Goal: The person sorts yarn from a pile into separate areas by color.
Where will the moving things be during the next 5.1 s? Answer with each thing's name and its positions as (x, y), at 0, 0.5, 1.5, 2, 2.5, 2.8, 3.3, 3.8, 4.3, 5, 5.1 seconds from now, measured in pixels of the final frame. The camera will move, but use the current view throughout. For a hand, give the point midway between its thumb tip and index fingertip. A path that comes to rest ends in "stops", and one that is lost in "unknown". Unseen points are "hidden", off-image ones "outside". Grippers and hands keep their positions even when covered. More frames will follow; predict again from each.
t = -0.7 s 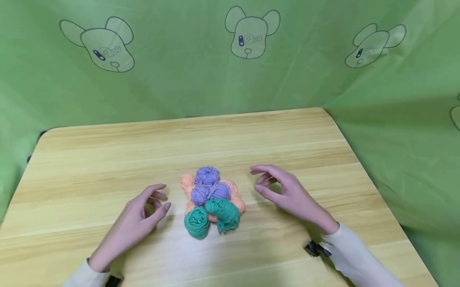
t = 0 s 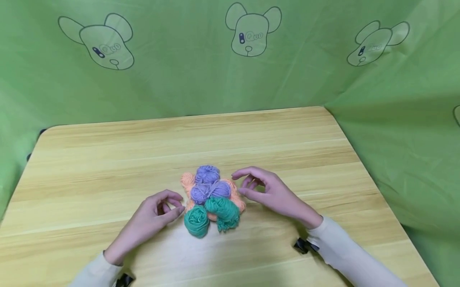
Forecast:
large purple yarn skein: (211, 191) (211, 191) (211, 192) (212, 191) (215, 190) (218, 187) (223, 182) (234, 175) (247, 169) (273, 158) (275, 157)
right hand: (247, 183) (240, 187) (235, 190) (236, 188) (239, 186) (242, 183) (249, 179) (259, 178) (272, 174) (294, 168) (297, 167)

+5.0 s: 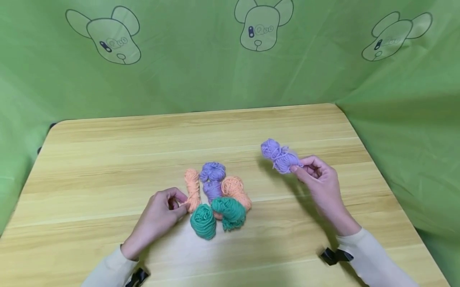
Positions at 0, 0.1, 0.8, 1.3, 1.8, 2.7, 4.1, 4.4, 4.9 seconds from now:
large purple yarn skein: (280, 156) (283, 155) (304, 154) (317, 159) (330, 163) (329, 169) (326, 169) stops
thin peach yarn skein: (193, 190) (193, 190) (193, 189) (193, 189) (192, 189) (192, 189) (186, 185) (184, 183) (179, 182)
left hand: (200, 204) (200, 204) (201, 204) (202, 203) (201, 203) (201, 202) (195, 198) (193, 198) (187, 196)
right hand: (303, 167) (306, 167) (325, 165) (337, 171) (348, 175) (346, 181) (345, 169) (340, 165) (332, 161)

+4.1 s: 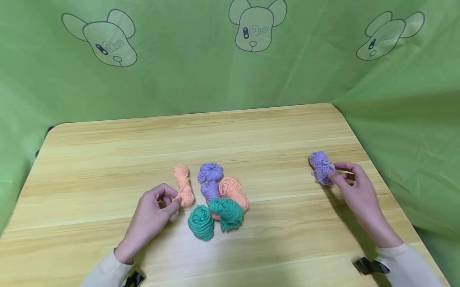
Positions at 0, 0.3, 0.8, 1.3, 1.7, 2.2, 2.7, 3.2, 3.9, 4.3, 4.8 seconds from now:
thin peach yarn skein: (183, 186) (182, 184) (176, 183) (172, 181) (164, 182) (158, 183) (150, 184) (143, 186) (131, 189) (127, 191) (121, 193)
left hand: (193, 199) (191, 199) (184, 197) (180, 196) (174, 197) (167, 198) (159, 198) (152, 200) (140, 205) (136, 206) (131, 208)
right hand: (342, 168) (338, 164) (329, 160) (316, 159) (305, 156) (287, 154) (274, 154) (263, 154) (248, 160) (242, 162) (236, 165)

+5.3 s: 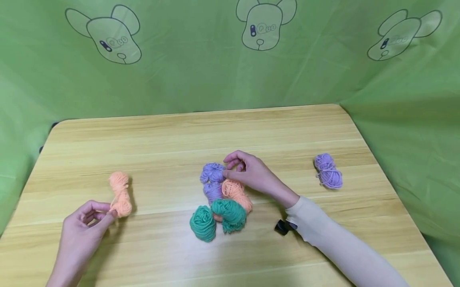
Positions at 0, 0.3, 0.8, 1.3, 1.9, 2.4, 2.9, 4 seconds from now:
small purple yarn bundle: (213, 173) (213, 173) (213, 173) (213, 173) (212, 173) (212, 172) (213, 170) (223, 160)
left hand: (130, 210) (129, 212) (127, 216) (124, 216) (123, 217) (123, 216) (120, 213) (134, 200)

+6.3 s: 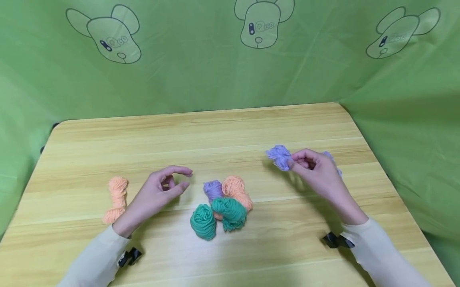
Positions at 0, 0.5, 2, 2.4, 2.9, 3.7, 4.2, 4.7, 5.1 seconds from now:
small purple yarn bundle: (280, 157) (287, 163) (313, 173) (312, 178) stops
thick peach yarn skein: (237, 193) (237, 193) (237, 193) (237, 193) (238, 193) (235, 185) (234, 182) (225, 175) (212, 173)
left hand: (203, 179) (218, 178) (242, 181) (244, 184) (241, 181) (238, 174) (234, 169) (223, 163) (209, 161)
right hand: (299, 162) (309, 169) (336, 181) (335, 185) (335, 185) (333, 179) (319, 175) (302, 173) (284, 174)

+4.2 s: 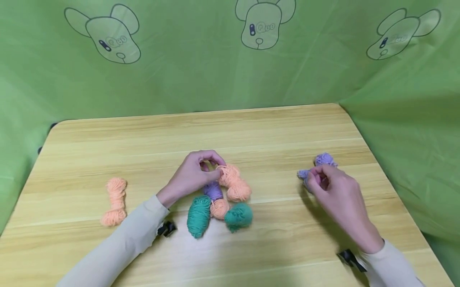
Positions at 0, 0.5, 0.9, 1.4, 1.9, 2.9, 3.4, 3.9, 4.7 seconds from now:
thick peach yarn skein: (234, 183) (225, 176) (212, 174) (193, 176) (172, 179) (139, 198) (137, 204) (135, 207) (136, 208)
left hand: (234, 170) (223, 164) (209, 163) (191, 165) (169, 169) (140, 187) (138, 191) (138, 194) (139, 195)
right hand: (319, 176) (302, 174) (284, 175) (262, 181) (247, 189) (236, 199) (234, 196) (230, 189) (223, 189)

